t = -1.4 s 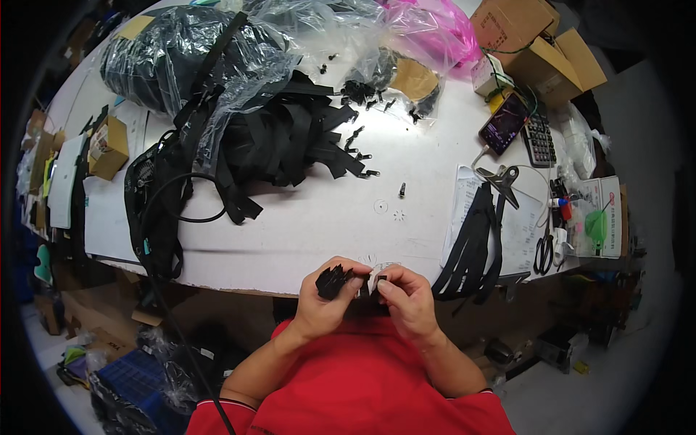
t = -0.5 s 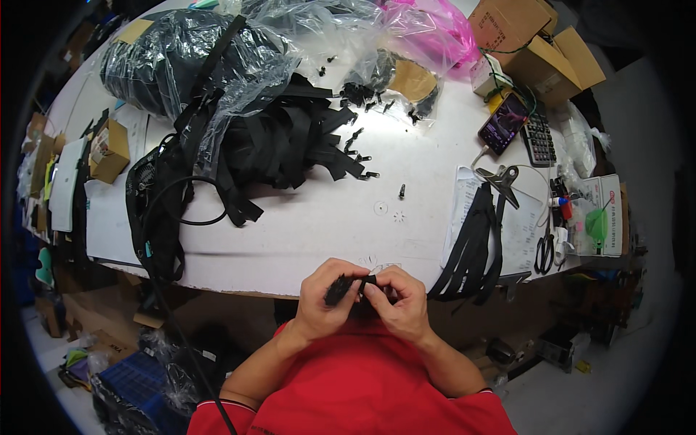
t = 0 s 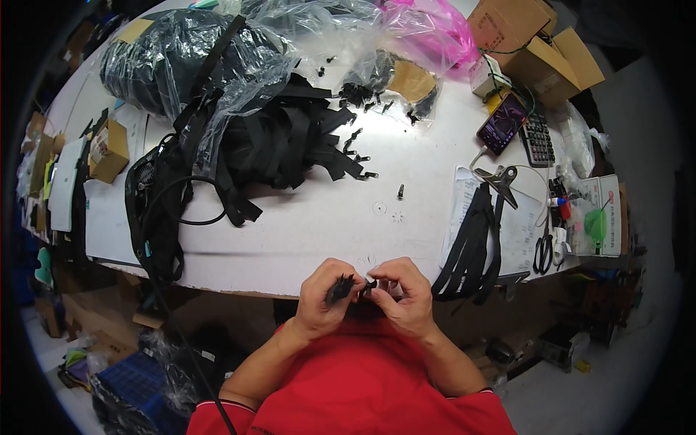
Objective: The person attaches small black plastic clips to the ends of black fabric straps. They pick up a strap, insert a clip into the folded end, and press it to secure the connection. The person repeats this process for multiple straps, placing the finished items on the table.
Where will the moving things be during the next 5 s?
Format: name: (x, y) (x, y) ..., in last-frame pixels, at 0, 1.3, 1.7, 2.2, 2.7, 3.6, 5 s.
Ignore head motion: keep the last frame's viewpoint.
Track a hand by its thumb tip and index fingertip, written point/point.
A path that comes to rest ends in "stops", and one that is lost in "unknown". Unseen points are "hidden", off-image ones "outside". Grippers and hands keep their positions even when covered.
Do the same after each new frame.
bunch of black zipper straps: (339, 289) (352, 306) (340, 286) (334, 281) (327, 281) (340, 288) (334, 291)
black zipper strap: (369, 287) (484, 241) (484, 241) (484, 241) hidden hidden hidden
small black zipper slider: (400, 192) (400, 192) (399, 191) (403, 217) (374, 270) (369, 278) hidden
left hand: (359, 286)/(357, 282) (365, 287)/(371, 279) (364, 278)/(359, 276) (360, 279)/(362, 272) (359, 282)/(357, 270) (361, 282)/(360, 268) (357, 282)/(363, 272)
right hand: (368, 287)/(373, 278) (379, 281)/(379, 275) (400, 199)/(408, 193) (410, 218)/(407, 208) (381, 276)/(378, 261) (380, 284)/(378, 274) (367, 288)/(370, 287)

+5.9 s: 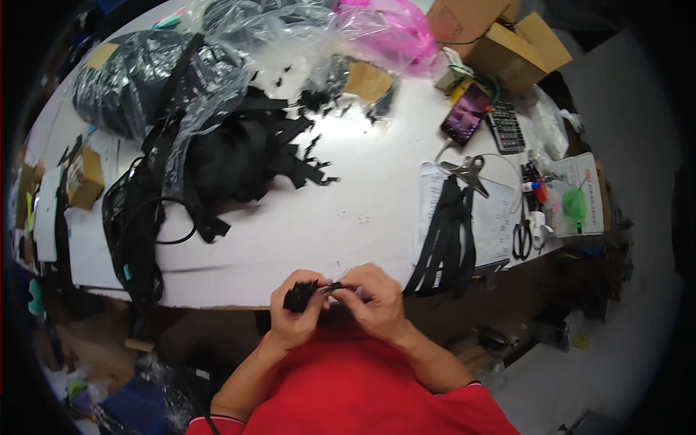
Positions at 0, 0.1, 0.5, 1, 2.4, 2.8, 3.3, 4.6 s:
bunch of black zipper straps: (300, 296) (304, 294) (306, 274) (289, 278) (295, 297) (302, 297) (314, 296) (315, 304)
black zipper strap: (337, 288) (342, 291) (373, 270) (453, 236) (453, 236) (453, 236) (453, 236) hidden
black zipper strap: hidden hidden hidden (339, 292) (323, 293) (334, 295) (348, 300) (349, 304)
small black zipper slider: (332, 179) (332, 179) (332, 179) (332, 179) (331, 184) (362, 244) (356, 275) (359, 283)
left hand: (323, 291)/(323, 287) (327, 290)/(325, 287) (319, 271)/(332, 265) (312, 271)/(324, 268) (321, 286)/(321, 283) (328, 290)/(332, 282) (343, 293)/(344, 284) (343, 298)/(341, 289)
right hand: (337, 291)/(342, 283) (337, 292)/(343, 285) (370, 290)/(377, 283) (358, 280)/(351, 269) (339, 190)/(340, 182) (367, 242)/(362, 238) (366, 279)/(359, 266) (362, 289)/(368, 254)

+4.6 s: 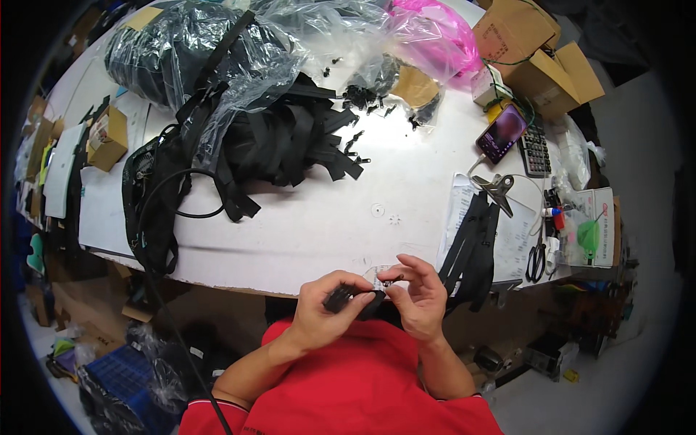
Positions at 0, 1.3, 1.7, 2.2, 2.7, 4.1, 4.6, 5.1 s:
black zipper strap: (373, 302) (370, 308) (369, 300) (368, 300) (369, 301) (365, 296) (367, 286) (364, 287)
left hand: (368, 295)/(367, 286) (369, 299)/(361, 284) (363, 296)/(354, 282) (364, 293)/(354, 279) (369, 295)/(358, 279) (357, 290)/(367, 283) (356, 289)/(363, 278) (350, 287)/(359, 281)
right hand: (387, 288)/(398, 255) (380, 301)/(387, 275) (396, 280)/(398, 268) (390, 284)/(394, 264) (380, 296)/(387, 279) (372, 294)/(370, 292) (364, 292)/(366, 292) (361, 294)/(363, 288)

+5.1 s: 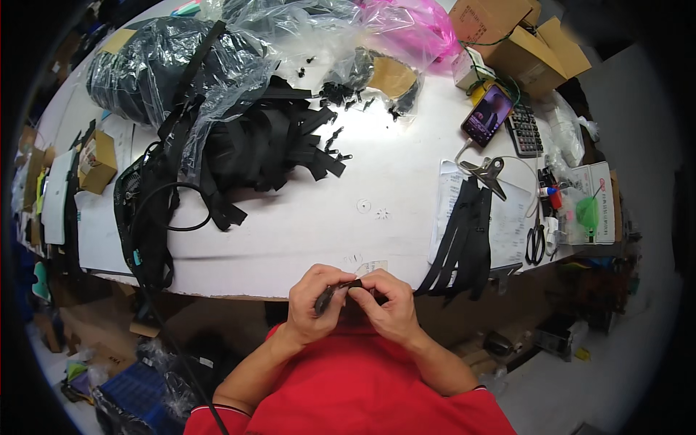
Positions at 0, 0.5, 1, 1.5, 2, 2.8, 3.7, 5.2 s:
bunch of black zipper straps: (323, 301) (325, 304) (313, 278) (322, 278) (333, 274) (322, 289) (295, 278) (329, 302)
black zipper strap: (355, 285) (356, 292) (356, 293) (364, 280) (449, 243) (448, 229) stops
black zipper strap: hidden hidden hidden hidden hidden (361, 282) (316, 275) (361, 298)
small black zipper slider: (345, 157) (345, 157) (345, 157) (345, 157) (345, 157) (345, 157) (345, 157) (368, 288)
left hand: (340, 286)/(349, 280) (345, 285)/(348, 278) (341, 282)/(342, 281) (346, 273)/(345, 275) (348, 274)/(361, 258) (350, 283)/(348, 266) (315, 267)/(309, 267) (356, 292)/(354, 282)
right hand: (353, 292)/(354, 286) (359, 282)/(360, 281) (357, 285)/(357, 279) (349, 287)/(354, 284) (461, 227)/(472, 212) (374, 283)/(371, 260) (339, 219)/(337, 212) (371, 294)/(374, 281)

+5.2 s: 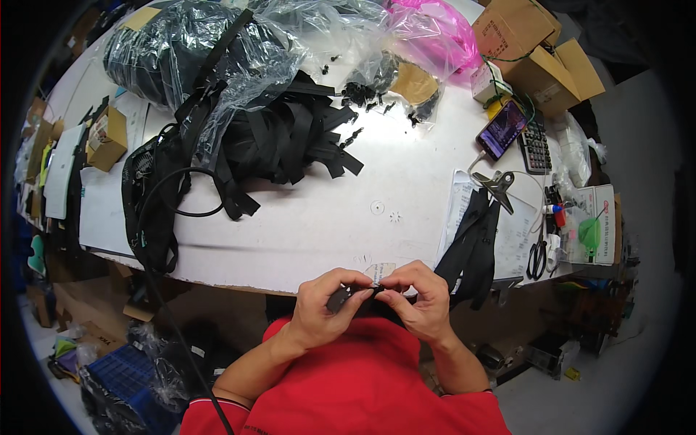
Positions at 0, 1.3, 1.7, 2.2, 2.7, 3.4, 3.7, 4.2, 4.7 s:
bunch of black zipper straps: (338, 299) (341, 298) (334, 294) (332, 296) (332, 294) (337, 319) (327, 300) (337, 283) (338, 266)
black zipper strap: (370, 298) (365, 294) (367, 293) (365, 294) (367, 286) (363, 300) (363, 294) (363, 308) (449, 247)
left hand: (365, 292)/(365, 282) (359, 289)/(367, 274) (356, 285)/(365, 276) (355, 287)/(367, 282) (354, 287)/(362, 278) (350, 293)/(359, 284) (351, 290)/(352, 285) (361, 293)/(359, 295) (354, 267)/(365, 250)
right hand: (380, 294)/(384, 282) (371, 292)/(375, 285) (369, 292)/(368, 286) (368, 296)/(365, 293) (362, 293)/(364, 291) (361, 297)/(362, 293) (363, 293)/(366, 288) (363, 302)/(366, 298) (457, 245)/(471, 233)

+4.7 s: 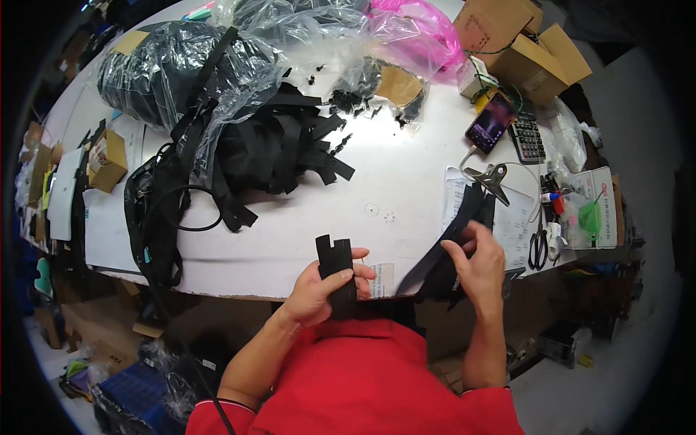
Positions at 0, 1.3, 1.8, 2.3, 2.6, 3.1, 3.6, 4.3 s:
bunch of black zipper straps: (337, 270) (322, 282) (323, 282) (334, 295) (335, 296) (327, 289) stops
black zipper strap: (444, 244) (441, 224) stops
black zipper strap: hidden (348, 282) (358, 289) (363, 298) (363, 300) (362, 295) (362, 293) (358, 291)
small black zipper slider: (339, 147) (334, 146) (365, 255) (369, 286) (369, 288) hidden hidden hidden
left hand: (352, 270)/(363, 253) (344, 275)/(341, 274) (351, 282)/(353, 276) (361, 291)/(360, 281) (361, 290)/(362, 281) (353, 285)/(359, 276) stops
right hand: (454, 242)/(467, 229) (340, 151)/(342, 150) (375, 265)/(375, 254) (371, 293)/(378, 279) (373, 293)/(379, 279) (367, 293)/(365, 287) (367, 294)/(366, 293) (364, 289)/(365, 287)

